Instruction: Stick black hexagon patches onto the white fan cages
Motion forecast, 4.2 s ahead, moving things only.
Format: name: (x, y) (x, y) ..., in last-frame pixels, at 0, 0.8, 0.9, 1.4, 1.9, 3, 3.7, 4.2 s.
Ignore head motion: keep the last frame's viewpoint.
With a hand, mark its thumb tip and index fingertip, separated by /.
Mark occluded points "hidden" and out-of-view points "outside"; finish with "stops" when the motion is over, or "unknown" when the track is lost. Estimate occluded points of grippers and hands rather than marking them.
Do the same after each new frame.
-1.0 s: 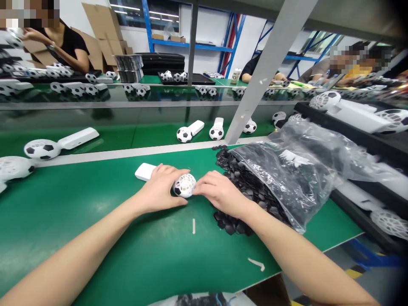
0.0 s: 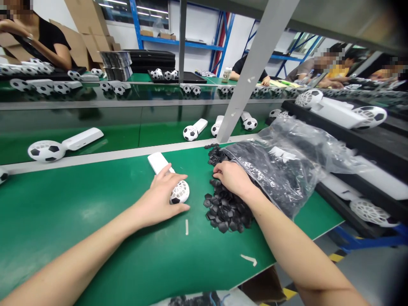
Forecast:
left hand: (182, 204)/(187, 178) (175, 206)/(193, 187) (176, 206)/(193, 187) (178, 207)/(193, 186) (183, 210)/(192, 186) (185, 207)/(190, 190) (175, 205)/(185, 180) (181, 197)/(183, 181)
right hand: (216, 174)/(216, 174) (209, 173)/(208, 174) (205, 175)/(205, 178) (198, 183)/(196, 185) (189, 199)/(183, 205) (212, 174)/(213, 173) (191, 193)/(183, 197) (181, 194)/(184, 189)

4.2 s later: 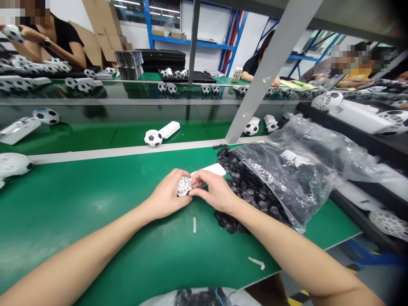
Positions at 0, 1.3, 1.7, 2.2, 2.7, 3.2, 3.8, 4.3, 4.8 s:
white soccer-ball handheld fan: (189, 183) (124, 124) stops
white soccer-ball handheld fan: (13, 166) (3, 172) (187, 189) (188, 186) (199, 186) (190, 184) (189, 182) (193, 182) (195, 182)
left hand: (190, 195)/(193, 180) (94, 164)/(76, 151) (198, 198)/(193, 168) (200, 195)/(197, 170) (198, 194)/(199, 171) (177, 186)/(202, 173) (202, 197)/(197, 174) (196, 202)/(201, 176) (190, 201)/(205, 178)
right hand: (191, 192)/(194, 187) (222, 169)/(222, 172) (212, 177)/(209, 179) (199, 190)/(201, 191) (204, 184)/(208, 176) (218, 176)/(217, 176) (201, 192)/(203, 193) (220, 177)/(223, 175) (218, 181)/(213, 181)

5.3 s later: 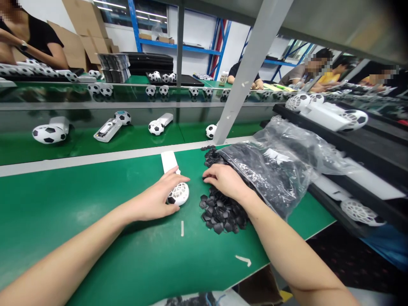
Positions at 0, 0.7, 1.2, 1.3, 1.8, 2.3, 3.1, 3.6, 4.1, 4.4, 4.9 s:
white soccer-ball handheld fan: (176, 184) (178, 184) (180, 183) (179, 184) (178, 183) (179, 186) (181, 186) (170, 193) (178, 168) (171, 171) (155, 173)
black hexagon patch: hidden hidden hidden hidden hidden hidden (193, 178) (170, 187) (170, 197) (171, 204) hidden
left hand: (175, 205)/(190, 182) (180, 207)/(191, 187) (183, 203)/(191, 187) (183, 202)/(190, 187) (182, 201)/(190, 184) (181, 208)/(189, 188) (167, 207)/(182, 188) (148, 213)/(170, 198) (154, 194)/(172, 187) (156, 191)/(174, 193) (151, 193)/(149, 174)
right hand: (207, 178)/(205, 179) (187, 198)/(183, 204) (183, 199)/(187, 191) (183, 200)/(188, 193) (181, 196)/(189, 192) (207, 166)/(206, 167) (198, 177)/(196, 175) (184, 179)/(180, 179) (197, 175)/(195, 173) (201, 175)/(198, 174) (169, 216)/(168, 217)

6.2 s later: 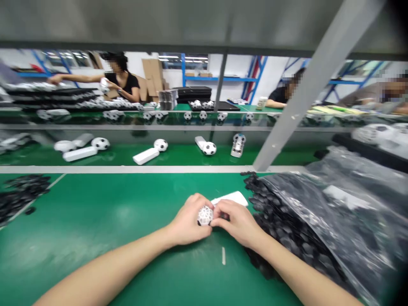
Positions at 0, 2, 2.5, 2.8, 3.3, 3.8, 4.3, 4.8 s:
white soccer-ball handheld fan: (212, 211) (249, 160) stops
white soccer-ball handheld fan: hidden hidden hidden hidden (208, 216) (218, 216) (220, 212) (214, 211)
black hexagon patch: hidden hidden hidden hidden (290, 186) (230, 221) (227, 221) (217, 221)
right hand: (212, 221)/(217, 223) (248, 242)/(245, 230) unknown

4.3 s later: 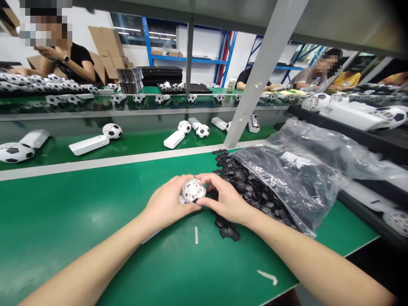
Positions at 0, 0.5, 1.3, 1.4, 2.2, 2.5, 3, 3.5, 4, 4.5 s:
white soccer-ball handheld fan: (189, 194) (184, 194) (171, 190) (170, 191) (173, 188) (170, 185) (171, 188) (172, 191) stops
black hexagon patch: hidden hidden hidden hidden (189, 199) (188, 232) (191, 226) (190, 198) (182, 202) (187, 198)
black hexagon patch: (196, 201) (188, 203) (174, 197) (174, 197) (170, 197) (167, 192) (166, 197) (168, 201) stops
left hand: (200, 205)/(196, 180) (186, 206)/(190, 180) (166, 197)/(183, 174) (167, 198)/(183, 174) (189, 208)/(186, 178) (186, 202)/(183, 177) (184, 206)/(183, 180) (186, 210)/(187, 183) (189, 210)/(186, 182) (188, 214)/(186, 183)
right hand: (199, 201)/(199, 186) (212, 182)/(212, 179) (215, 186)/(214, 190) (210, 185)/(211, 189) (191, 200)/(190, 201) (193, 211)/(194, 213) (192, 226)/(192, 226) (196, 199)/(191, 203) (187, 203)/(182, 202) (192, 198)/(189, 202)

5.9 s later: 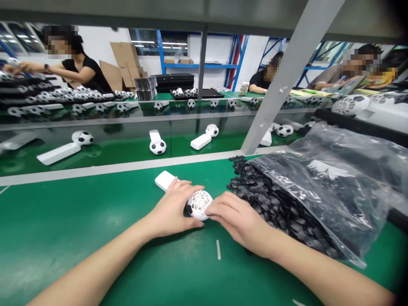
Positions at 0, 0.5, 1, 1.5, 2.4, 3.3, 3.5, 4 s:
white soccer-ball handheld fan: (191, 199) (191, 200) (192, 199) (193, 199) (197, 200) (199, 199) (200, 200) (201, 204)
black hexagon patch: (207, 213) (205, 219) (203, 214) (199, 217) (192, 217) (192, 218) (192, 218) (183, 207)
black hexagon patch: hidden hidden hidden hidden (214, 205) (207, 217) (207, 216) (192, 218)
left hand: (202, 226)/(204, 190) (209, 229)/(205, 190) (207, 219)/(207, 194) (206, 225)/(207, 194) (199, 226)/(213, 200) (206, 222)/(213, 207) (210, 225)/(212, 205) (193, 223)/(209, 203)
right hand: (214, 215)/(206, 216) (207, 219)/(211, 221) (204, 214)/(205, 196) (223, 201)/(221, 197) (218, 206)/(213, 209) (209, 213)/(216, 210) (222, 204)/(225, 198) (224, 202)/(219, 204)

